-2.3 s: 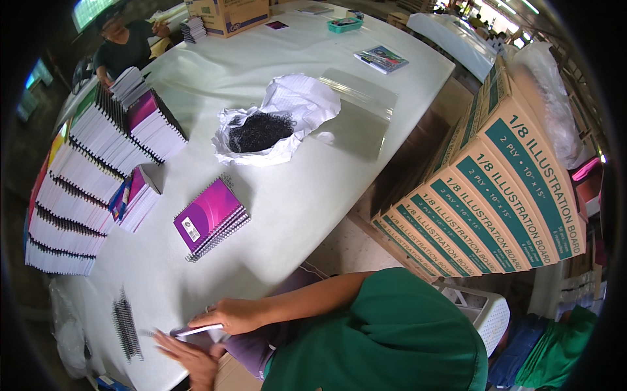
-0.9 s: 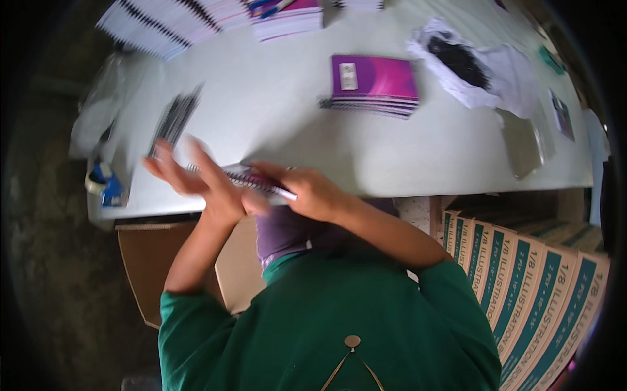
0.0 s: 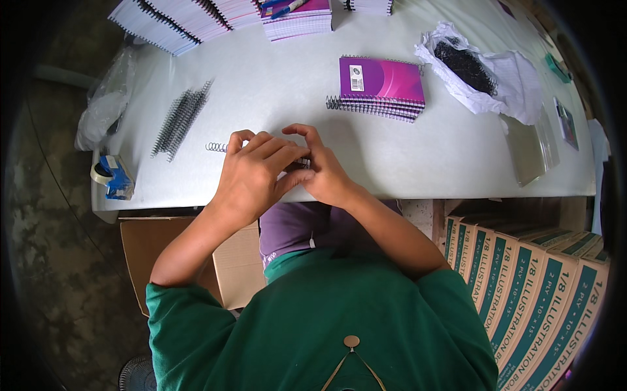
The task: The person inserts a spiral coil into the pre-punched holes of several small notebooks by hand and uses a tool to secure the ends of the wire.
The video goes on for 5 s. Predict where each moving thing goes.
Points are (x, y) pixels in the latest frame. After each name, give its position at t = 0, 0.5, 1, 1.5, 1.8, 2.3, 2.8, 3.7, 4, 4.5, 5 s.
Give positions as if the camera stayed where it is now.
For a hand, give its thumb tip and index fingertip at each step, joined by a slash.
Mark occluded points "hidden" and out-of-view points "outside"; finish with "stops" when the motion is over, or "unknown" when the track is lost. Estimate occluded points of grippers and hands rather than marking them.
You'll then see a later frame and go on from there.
small purple notebook: (292, 164) (353, 106) (380, 74) stops
small purple notebook: (299, 7) (299, 7) (299, 7) (299, 7) (299, 7) (288, 16) (293, 11) (296, 149) (298, 139) (304, 132) (301, 132)
black spiral coil: (223, 148) (347, 73) (386, 55) stops
left hand: (296, 171)/(300, 153) (332, 114)/(280, 51) (365, 75)/(349, 66) (310, 38)/(305, 36) (275, 24)/outside (255, 23)/(255, 19) (265, 22)/(265, 16) (266, 163)/(264, 138) (196, 121)/(181, 115) (236, 132)/(244, 135) (235, 122)/(241, 149)
right hand: (288, 168)/(289, 131) (384, 114)/(391, 88) (426, 80)/(419, 77) (421, 83)/(431, 83) (426, 86)/(440, 86) (419, 85)/(441, 78) (412, 89)/(437, 79) (303, 149)/(293, 132) (306, 144)/(295, 130) (312, 135)/(301, 116) (310, 138)/(300, 122)

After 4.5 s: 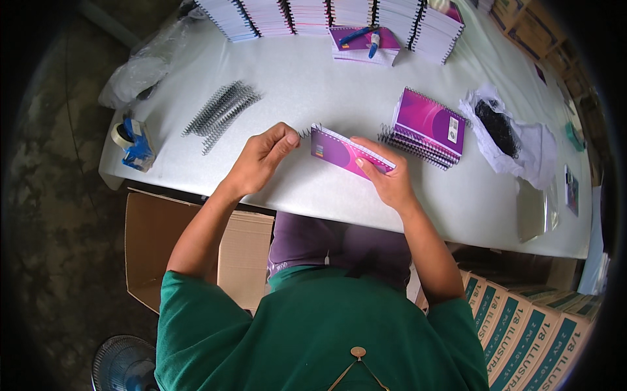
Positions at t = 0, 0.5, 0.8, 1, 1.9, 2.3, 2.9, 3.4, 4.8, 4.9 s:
small purple notebook: (350, 154) (349, 154) (348, 158) (345, 162) (317, 203) (327, 195) (309, 174) (323, 176) (439, 120) (434, 122)
black spiral coil: (300, 134) (293, 136) (284, 136) (269, 134) (286, 182) (295, 176) (300, 162) (287, 155) (433, 135) (428, 140)
left hand: (290, 137)/(294, 142) (291, 126)/(286, 154) (301, 150)/(305, 129) (307, 147)/(310, 129) (322, 231)/(292, 170) (335, 240)/(323, 185) (355, 214)/(361, 183) (346, 192)/(360, 180) (402, 114)/(394, 104) (401, 112)/(392, 116)
right hand: (359, 160)/(354, 139) (357, 163)/(352, 145) (355, 166)/(349, 148) (352, 171)/(347, 151) (335, 207)/(321, 189) (332, 203)/(327, 173) (333, 196)/(337, 157) (333, 184)/(340, 154) (462, 137)/(468, 124) (456, 130)/(465, 124)

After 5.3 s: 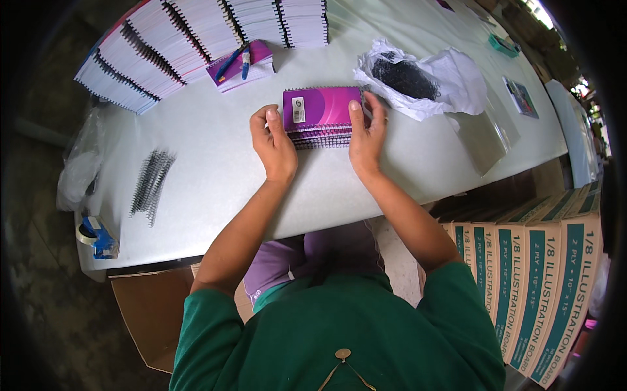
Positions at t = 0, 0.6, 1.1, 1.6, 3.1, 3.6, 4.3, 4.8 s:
small purple notebook: (241, 63) (241, 63) (241, 63) (248, 64) (259, 185) (264, 179) (262, 183) (261, 204)
black spiral coil: hidden hidden hidden hidden hidden hidden (197, 185) (187, 209)
blue-handled pliers: (237, 63) (237, 63) (236, 64) hidden (183, 118) stops
stack of unbound purple notebooks: (244, 75) (244, 75) (244, 75) (255, 77) (219, 137) stops
left hand: (271, 106)/(281, 112) (288, 116)/(290, 110) (218, 69)/(211, 70) (207, 82)/(198, 83) (161, 179)/(152, 173) (229, 199)/(223, 180) (217, 187)/(216, 163) (248, 212)/(214, 166)
right hand: (352, 103)/(364, 94) (364, 113)/(369, 101) (300, 51)/(302, 41) (260, 53)/(270, 56) (271, 189)/(256, 176) (271, 182)/(259, 163) (271, 186)/(256, 171) (272, 207)/(256, 191)

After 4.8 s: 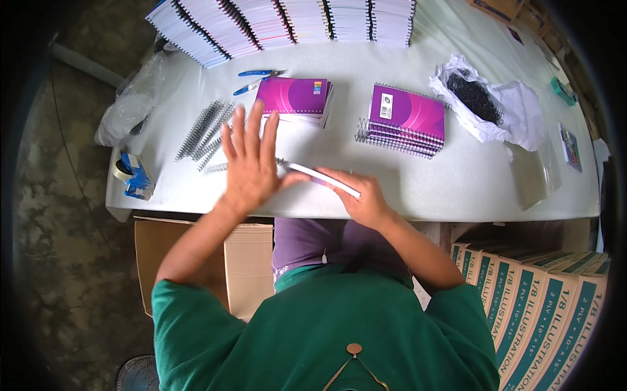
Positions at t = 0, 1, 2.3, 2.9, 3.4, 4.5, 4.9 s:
small purple notebook: (320, 180) (313, 191) (317, 187) (317, 187) (309, 203) (295, 200) (302, 192)
black spiral coil: (245, 165) (266, 182) (267, 170) (258, 169) (264, 182) (266, 185) (267, 178)
left hand: (305, 185)/(285, 131) (290, 198)/(287, 177) (287, 181)/(287, 162) (290, 185)/(292, 172) (303, 225)/(259, 170) (325, 247)/(296, 198) (325, 208)/(321, 174)
right hand: (331, 185)/(320, 166) (321, 197)/(311, 180) (323, 193)/(313, 175) (323, 193)/(313, 176) (318, 204)/(301, 188) (303, 209)/(304, 163) (306, 199)/(313, 156)

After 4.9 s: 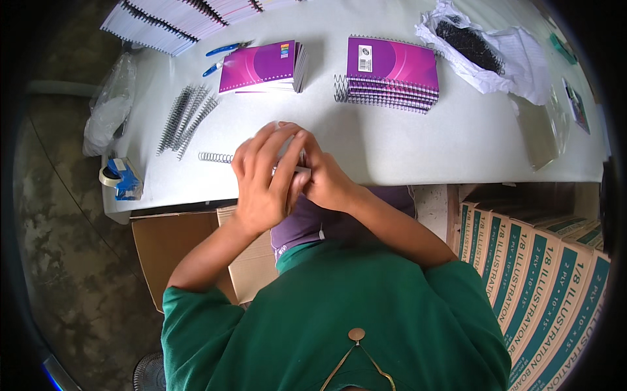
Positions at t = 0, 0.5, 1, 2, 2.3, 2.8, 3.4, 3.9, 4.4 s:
small purple notebook: (279, 167) (276, 162) (261, 161) (279, 168) (279, 168) (359, 12) (389, 61) stops
small purple notebook: (259, 65) (259, 65) (259, 65) (259, 65) (259, 65) (259, 65) (259, 65) (247, 84) (300, 128)
black spiral coil: (233, 159) (250, 152) (253, 154) (256, 160) (257, 166) outside (395, 40) (390, 36) (390, 36)
left hand: (308, 181)/(298, 145) (292, 162)/(288, 126) (316, 215)/(289, 161) (296, 169)/(299, 150) (290, 171)/(291, 156) (377, 52)/(364, 21) (353, 56)/(342, 67) (264, 92)/(264, 69) (199, 113)/(190, 103)
right hand: (288, 173)/(288, 125) (283, 166)/(273, 154) (285, 171)/(274, 153) (283, 171)/(274, 161) (283, 170)/(275, 163) (456, 71)/(459, 55) (430, 67)/(431, 68) (382, 110)/(391, 90) (317, 136)/(309, 113)

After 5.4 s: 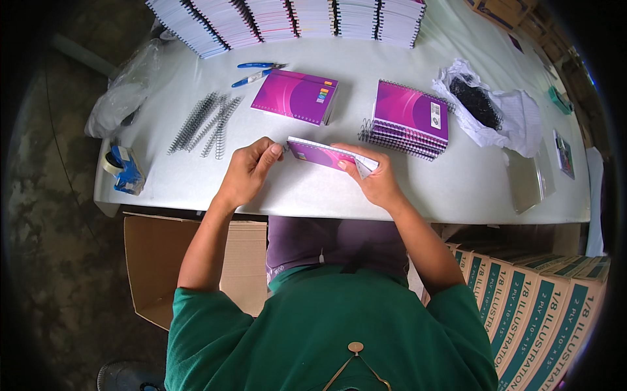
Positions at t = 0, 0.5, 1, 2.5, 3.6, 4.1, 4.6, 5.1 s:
small purple notebook: (329, 156) (331, 162) (331, 164) (301, 214) (309, 196) (306, 188) (309, 184) (312, 179)
black spiral coil: (281, 148) (277, 146) (268, 150) (265, 197) (274, 182) (289, 175) (288, 177) (305, 173)
left hand: (279, 145)/(277, 160) (287, 139)/(289, 142) (290, 154)/(293, 146) (307, 231)/(262, 172) (322, 214)/(278, 150) (326, 231)/(315, 189) (320, 184)/(320, 169) (320, 175)/(320, 163)
right hand: (339, 165)/(332, 147) (347, 170)/(333, 155) (344, 171)/(333, 156) (322, 215)/(304, 195) (322, 200)/(314, 183) (329, 192)/(323, 177) (324, 187)/(321, 179) (325, 184)/(323, 177)

